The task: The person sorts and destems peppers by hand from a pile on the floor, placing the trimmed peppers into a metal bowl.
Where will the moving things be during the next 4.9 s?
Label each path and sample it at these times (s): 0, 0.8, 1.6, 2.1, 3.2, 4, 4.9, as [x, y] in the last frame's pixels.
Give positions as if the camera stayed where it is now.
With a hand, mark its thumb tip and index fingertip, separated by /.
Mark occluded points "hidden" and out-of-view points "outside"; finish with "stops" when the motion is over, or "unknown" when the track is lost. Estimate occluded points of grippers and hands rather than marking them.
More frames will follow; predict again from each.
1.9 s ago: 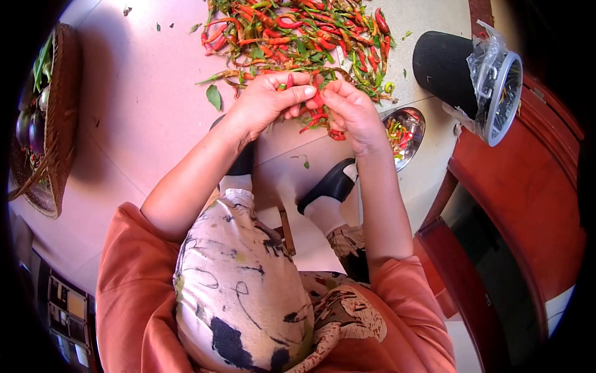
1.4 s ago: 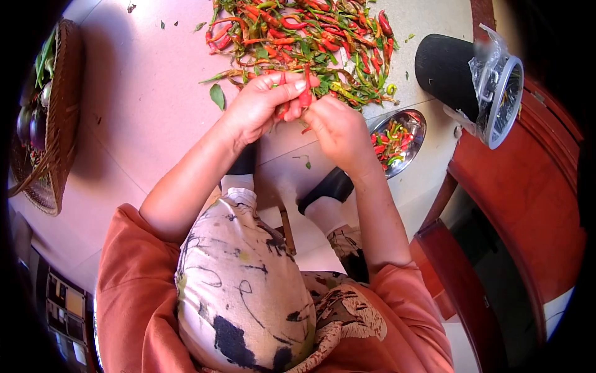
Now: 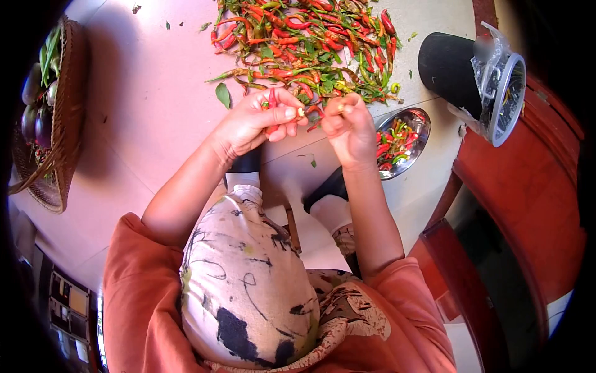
bunch of red peppers: [272, 110] [269, 115] [266, 116] hidden [272, 77] [241, 101] [279, 61]
short red pepper: [300, 114] [292, 124] hidden hidden hidden hidden hidden
red-orange pepper with green stem: hidden hidden hidden hidden [316, 79] [508, 104] [506, 97]
left hand: [294, 111]/[296, 111] [290, 122]/[290, 119] [280, 107]/[283, 113] [294, 72]/[286, 63] [303, 78]/[306, 66] [263, 102]/[261, 105] [306, 53]/[303, 61]
right hand: [339, 110]/[340, 104] [297, 130]/[298, 126] [536, 97]/[544, 92] [388, 76]/[392, 59] [313, 83]/[318, 79] [521, 114]/[524, 112] [318, 61]/[310, 43]

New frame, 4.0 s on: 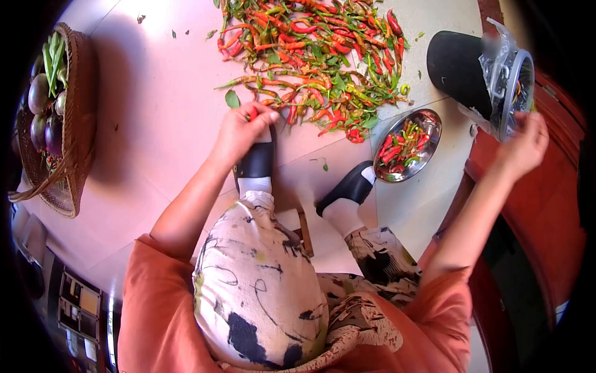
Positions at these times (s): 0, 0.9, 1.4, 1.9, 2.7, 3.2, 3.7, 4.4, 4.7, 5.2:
bunch of red peppers: [253, 114] [284, 76] [284, 89] [280, 91] [216, 117] [211, 126] [262, 107] [254, 119] [256, 123] [252, 125]
long orange-brown pepper: hidden [308, 89] [325, 92] [356, 89] hidden hidden hidden hidden hidden hidden
thin curved red pepper: hidden hidden hidden hidden [266, 105] [266, 105] [283, 102] [283, 105] [287, 106] [278, 108]
small orange-green pepper: hidden hidden hidden hidden hidden [295, 90] [325, 112] [338, 105] [333, 95] [325, 96]
left hand: [274, 115]/[273, 117] [310, 67]/[309, 75] [316, 91]/[313, 104] [310, 77]/[314, 91] [235, 111]/[237, 113] [226, 120]/[224, 118] [271, 107]/[271, 101] [274, 103]/[287, 113] [276, 108]/[291, 122] [267, 113]/[282, 125]
right hand: [531, 114]/[534, 112] [321, 75]/[312, 57] [340, 76]/[329, 69] [373, 79]/[369, 66] [290, 100]/[281, 93] [295, 91]/[293, 85] [310, 110]/[305, 111] [315, 90]/[308, 88] [302, 84]/[302, 93] [292, 85]/[291, 91]

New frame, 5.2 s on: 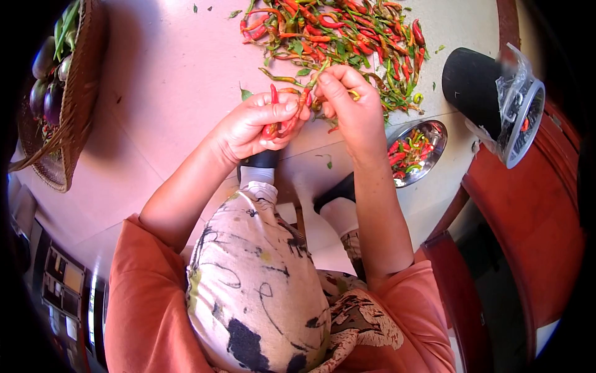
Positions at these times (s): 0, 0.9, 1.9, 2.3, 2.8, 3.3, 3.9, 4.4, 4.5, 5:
bunch of red peppers: [273, 112] hidden [282, 121] [271, 118] [259, 111] [244, 105] [261, 113] [245, 134] [247, 134] [247, 107]
small orange-green pepper: [353, 94] hidden [322, 132] [378, 107] hidden hidden hidden hidden hidden hidden
red pepper with olive tip: hidden hidden hidden hidden [260, 86] [279, 109] [291, 123] [271, 122] [270, 119] [277, 106]
left hand: [292, 101]/[304, 117] [38, 175]/[43, 182] [309, 112]/[307, 120] [292, 93]/[298, 100] [253, 91]/[251, 81] [272, 104]/[277, 110] [286, 133]/[285, 124] [259, 115]/[288, 121] [256, 112]/[287, 116] [271, 99]/[275, 98]
right hand: [322, 77]/[319, 83] [290, 102]/[301, 92] [323, 139]/[328, 127] [377, 114]/[370, 114] [521, 113]/[533, 108] [290, 114]/[284, 86] [295, 135]/[301, 122] [343, 120]/[338, 111] [332, 123]/[324, 118] [280, 132]/[300, 121]

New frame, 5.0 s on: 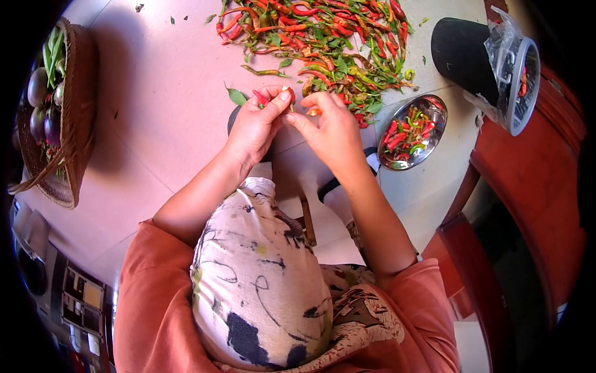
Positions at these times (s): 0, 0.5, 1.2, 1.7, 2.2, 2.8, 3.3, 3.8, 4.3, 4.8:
bunch of red peppers: [263, 99] [285, 118] [352, 123] hidden hidden hidden hidden hidden hidden hidden
red pepper with olive tip: [289, 96] [304, 119] hidden hidden hidden hidden hidden hidden hidden hidden
small red pepper with leafy stem: hidden hidden hidden hidden [339, 99] [334, 105] [309, 116] [322, 114] [308, 122] [306, 134]
left hand: [283, 90]/[286, 89] [297, 113]/[304, 117] [369, 133]/[363, 134] [351, 155]/[348, 160] [313, 109]/[317, 113] [331, 111]/[335, 103] [305, 108]/[319, 112] [312, 120]/[316, 114] [303, 125]/[302, 125] [304, 133]/[306, 132]
right hand: [293, 117]/[310, 107] [312, 136]/[313, 131] [527, 97]/[538, 89] [345, 108]/[343, 102] [344, 104]/[342, 93] [346, 104]/[343, 100] [354, 122]/[345, 114] [334, 113]/[328, 103] [323, 128]/[321, 118] [318, 130]/[314, 133]

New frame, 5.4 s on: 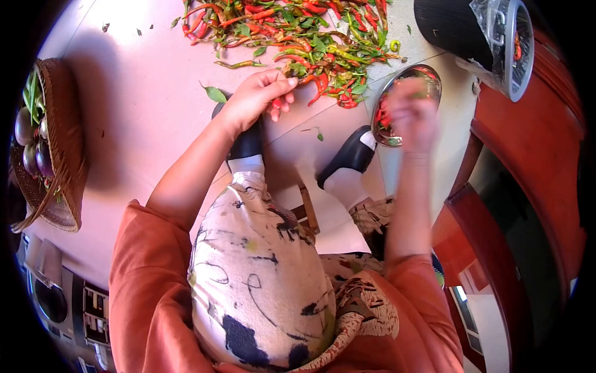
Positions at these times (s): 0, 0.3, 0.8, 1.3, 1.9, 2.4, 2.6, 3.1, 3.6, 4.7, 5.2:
curved orange pepper: hidden hidden [294, 78] [295, 68] [280, 64] [335, 63] [320, 73] [302, 56] [306, 83] [270, 83] [278, 109]
left hand: [292, 81]/[288, 91] [307, 84]/[300, 82] [274, 74]/[267, 70] [283, 77]/[278, 68] [260, 66]/[284, 75] [271, 60]/[292, 63] [283, 59]/[303, 62] [274, 50]/[280, 69] [299, 90]/[303, 73] [262, 75]/[274, 75] [277, 94]/[282, 102]

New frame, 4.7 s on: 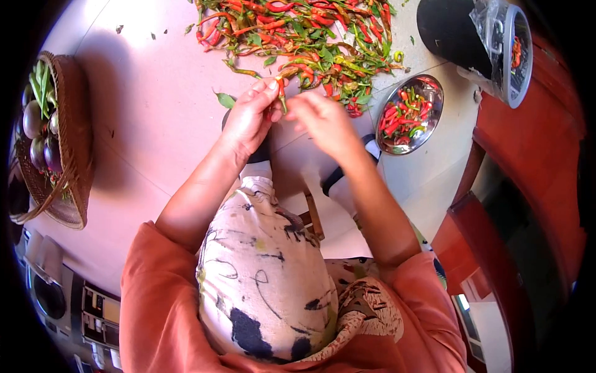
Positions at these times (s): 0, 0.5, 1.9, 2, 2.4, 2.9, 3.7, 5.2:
curved orange pepper: [281, 91] [288, 116] hidden hidden hidden hidden hidden hidden
mottled orange-red pepper: hidden hidden [304, 77] [305, 81] [306, 85] [290, 92] [280, 97] hidden
left hand: [274, 83]/[285, 84] [287, 102]/[292, 110] [292, 78]/[300, 83] [291, 79]/[302, 84] [299, 86]/[303, 85] [281, 94]/[298, 87] [277, 98]/[281, 94] [304, 82]/[302, 71]
right hand: [291, 103]/[288, 108] [295, 127]/[299, 122] [314, 78]/[311, 66] [308, 81]/[306, 69] [301, 88]/[310, 83] [343, 83]/[347, 76] [284, 112]/[284, 116] [317, 60]/[313, 56]

